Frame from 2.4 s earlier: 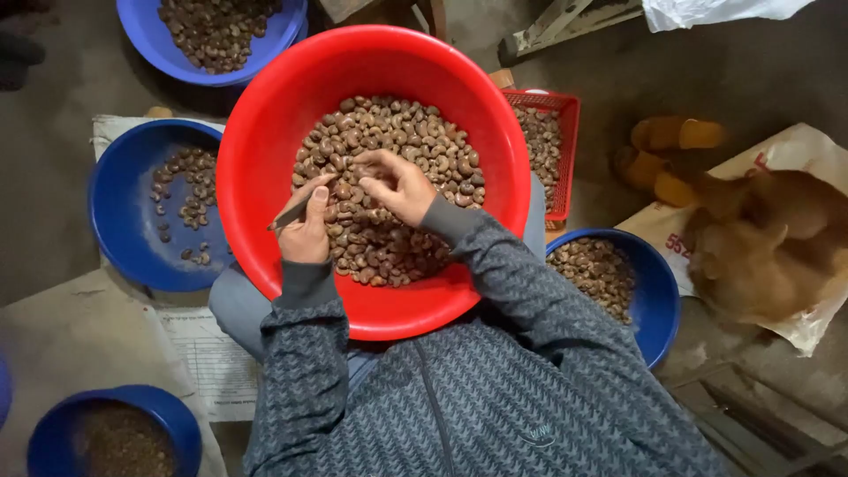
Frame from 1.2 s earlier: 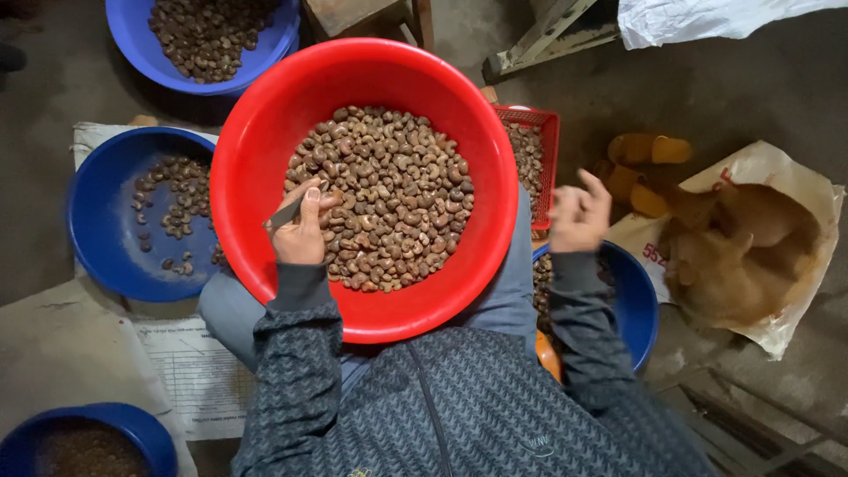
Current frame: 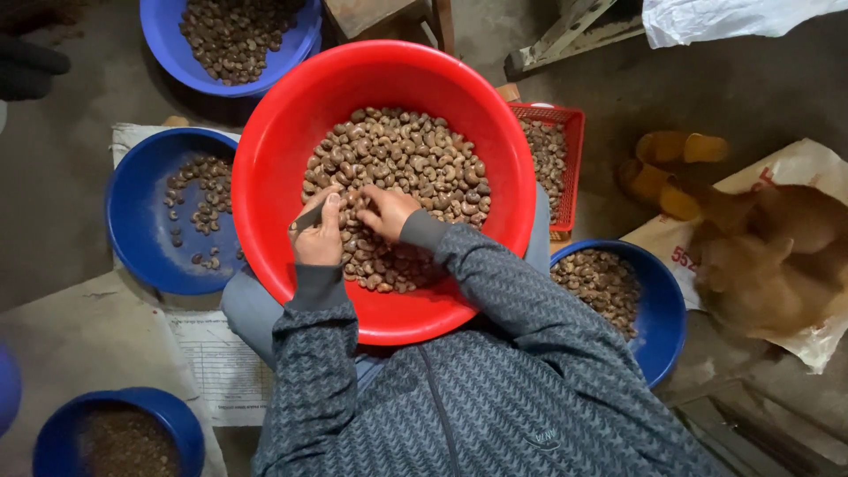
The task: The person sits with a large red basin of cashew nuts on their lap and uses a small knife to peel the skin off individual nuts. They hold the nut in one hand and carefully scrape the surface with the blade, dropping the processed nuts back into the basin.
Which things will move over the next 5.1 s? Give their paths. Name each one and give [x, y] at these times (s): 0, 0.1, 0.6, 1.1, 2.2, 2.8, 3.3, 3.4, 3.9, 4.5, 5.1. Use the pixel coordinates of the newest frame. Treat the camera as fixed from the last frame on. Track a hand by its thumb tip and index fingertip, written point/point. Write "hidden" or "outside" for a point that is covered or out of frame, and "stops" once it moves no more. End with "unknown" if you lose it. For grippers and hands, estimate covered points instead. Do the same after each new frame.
left hand: [334, 197]/[336, 189] [339, 199]/[341, 192] [340, 197]/[344, 191] stops
right hand: [361, 214]/[364, 197] [354, 202]/[355, 181] [357, 192]/[352, 174] [353, 197]/[345, 174] [349, 204]/[347, 179] [352, 197]/[353, 173] [360, 191]/[355, 166] [359, 193]/[354, 167] [362, 198]/[355, 173] [351, 204]/[354, 177] [354, 202]/[352, 178]

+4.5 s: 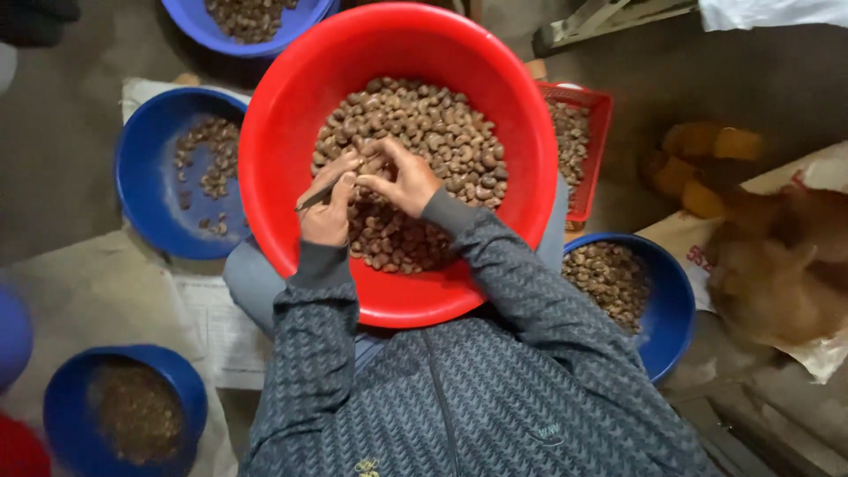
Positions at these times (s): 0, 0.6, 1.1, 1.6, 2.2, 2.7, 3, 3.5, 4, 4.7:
left hand: [354, 173]/[356, 164] [355, 175]/[359, 164] [349, 175]/[353, 163] [346, 175]/[353, 164] [352, 176]/[358, 163] [355, 177]/[360, 165] [355, 177]/[360, 165] [356, 176]/[360, 165] [355, 178]/[360, 168] [337, 187]/[339, 176]
right hand: [362, 180]/[367, 152] [365, 178]/[365, 153] [362, 180]/[364, 155] [365, 178]/[365, 154] [368, 173]/[362, 150] [370, 171]/[362, 149] [370, 172]/[362, 150] [372, 172]/[365, 149] [372, 172]/[368, 149] [578, 186]/[595, 163]

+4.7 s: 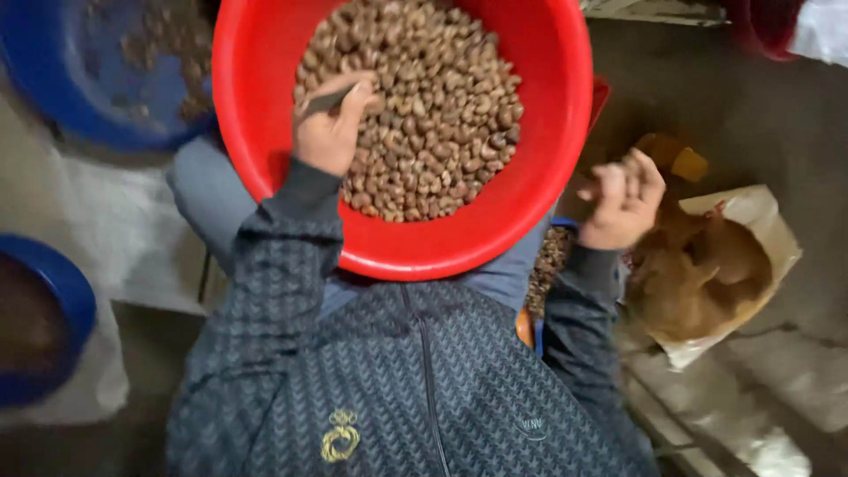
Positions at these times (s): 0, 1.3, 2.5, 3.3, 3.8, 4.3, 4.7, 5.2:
small knife: [329, 101] [375, 94] [344, 92] [341, 94] [348, 99] stops
cashew nut: hidden hidden [412, 68] [405, 79] [404, 88] stops
left hand: [362, 91]/[367, 79] [390, 85]/[391, 72] [389, 84]/[401, 66] [395, 83]/[404, 71] [398, 87]/[404, 78] [394, 83]/[402, 72] [404, 88]/[410, 79] [401, 86]/[407, 77]
right hand: [614, 173]/[639, 155] [456, 154]/[451, 131] [424, 75]/[409, 40] [405, 94]/[404, 52] [400, 102]/[402, 62] [407, 102]/[404, 61] [407, 100]/[411, 56] [398, 103]/[406, 63]

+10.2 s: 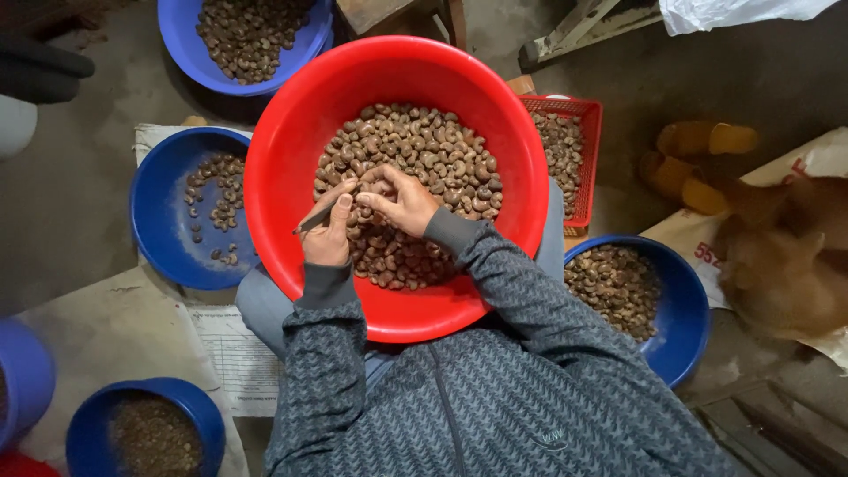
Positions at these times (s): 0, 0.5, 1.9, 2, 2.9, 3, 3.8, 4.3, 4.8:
cashew nut: [364, 188] [363, 190] [369, 182] [386, 174] hidden hidden hidden hidden hidden
left hand: [347, 197]/[353, 188] [346, 197]/[350, 186] [337, 194]/[341, 183] [333, 192]/[335, 182] [332, 190]/[335, 182] [334, 195]/[336, 183] [327, 192]/[323, 181] [335, 189]/[331, 178] [345, 188]/[349, 176]
right hand: [366, 196]/[365, 179] [362, 200]/[357, 178] [372, 190]/[365, 176] [390, 183]/[384, 167] [621, 227]/[629, 222] [633, 193]/[646, 176] [370, 194]/[362, 182] [384, 203]/[374, 190] [369, 189]/[359, 168]

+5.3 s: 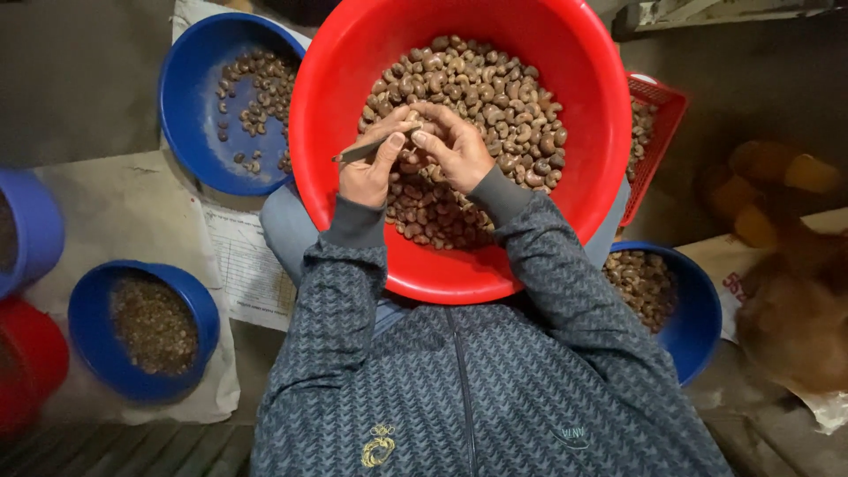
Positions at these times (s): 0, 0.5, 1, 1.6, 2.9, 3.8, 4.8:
right hand: [422, 133]/[417, 107] [416, 141]/[412, 110] [409, 144]/[409, 110] [415, 136]/[415, 106] [417, 134]/[415, 106] [409, 147]/[417, 117] [411, 146]/[428, 124]

